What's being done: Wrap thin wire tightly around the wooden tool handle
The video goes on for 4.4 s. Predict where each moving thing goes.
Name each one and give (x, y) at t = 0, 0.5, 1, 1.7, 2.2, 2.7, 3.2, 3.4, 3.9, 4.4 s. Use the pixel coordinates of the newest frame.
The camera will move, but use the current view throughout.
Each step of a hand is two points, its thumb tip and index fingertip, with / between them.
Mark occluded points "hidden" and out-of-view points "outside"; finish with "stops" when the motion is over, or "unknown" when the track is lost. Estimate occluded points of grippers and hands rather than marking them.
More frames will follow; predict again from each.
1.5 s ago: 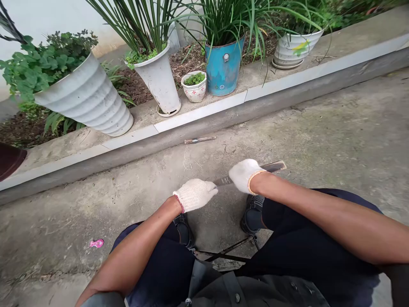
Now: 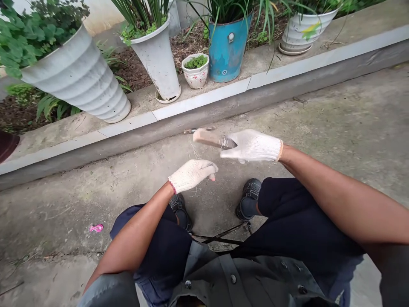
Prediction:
long wooden tool handle: (230, 143) hidden hidden (237, 145) (251, 155) (260, 180) (240, 182) (232, 186) (247, 190) (247, 203)
thin wire: (221, 148) (217, 168) (205, 182) (203, 158) (211, 163) (204, 209) (165, 233) (152, 242) (145, 246) (143, 263)
left hand: (215, 169)/(214, 181) (207, 168)/(207, 176) (211, 163)/(211, 169) (197, 156)/(199, 163) (198, 181)/(201, 182) (185, 238)/(192, 239) (129, 287)/(138, 263) outside/(120, 276) (103, 301)/(104, 289) outside

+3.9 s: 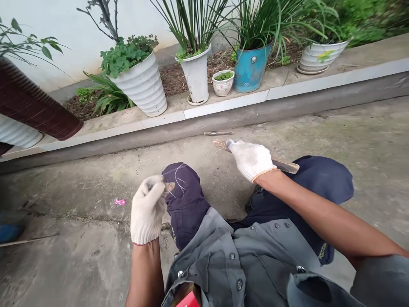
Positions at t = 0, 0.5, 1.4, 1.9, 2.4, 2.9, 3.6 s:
long wooden tool handle: (256, 157) (255, 168) (260, 171) (258, 176) (255, 176) (255, 169) (258, 187)
thin wire: (182, 175) (182, 179) (196, 187) (192, 188) (192, 196) (197, 186) (172, 204)
left hand: (165, 183)/(163, 181) (131, 202)/(141, 184) (158, 225)/(157, 232) (149, 218)/(146, 207) unknown
right hand: (238, 151)/(233, 147) (237, 163)/(231, 158) (243, 166)/(238, 161) (242, 170)/(236, 166) (240, 172)/(234, 169) (239, 164)/(235, 163) (249, 199)/(239, 198)

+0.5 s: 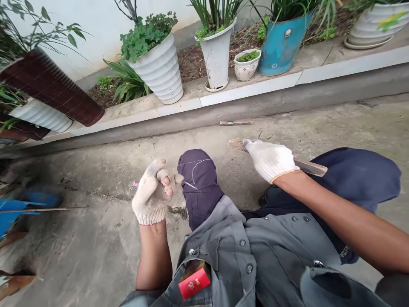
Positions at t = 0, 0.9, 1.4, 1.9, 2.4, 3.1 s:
long wooden tool handle: (276, 158) (282, 160) (278, 166) (274, 166) (275, 159) (277, 177)
thin wire: (198, 164) (211, 173) (206, 174) (205, 182) (212, 171) (187, 187)
left hand: (152, 179)/(161, 164) (175, 203)/(173, 210) (165, 198)/(162, 188) unknown
right hand: (255, 151)/(249, 147) (263, 154)/(257, 150) (261, 159)/(254, 155) (258, 161)/(251, 158) (258, 153)/(253, 152) (265, 189)/(254, 187)

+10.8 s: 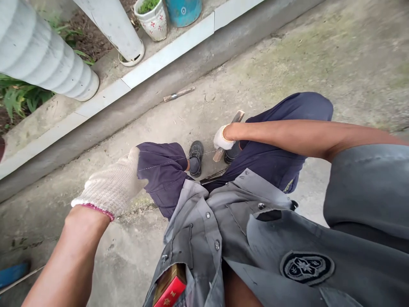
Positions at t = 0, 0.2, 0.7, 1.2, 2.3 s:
thin wire: (173, 159) (171, 165) (187, 160) (170, 153) (177, 160)
left hand: (144, 179)/(139, 163) (138, 186)/(130, 195) (132, 193)/(152, 174) (129, 157)/(110, 135) (79, 186)/(119, 168)

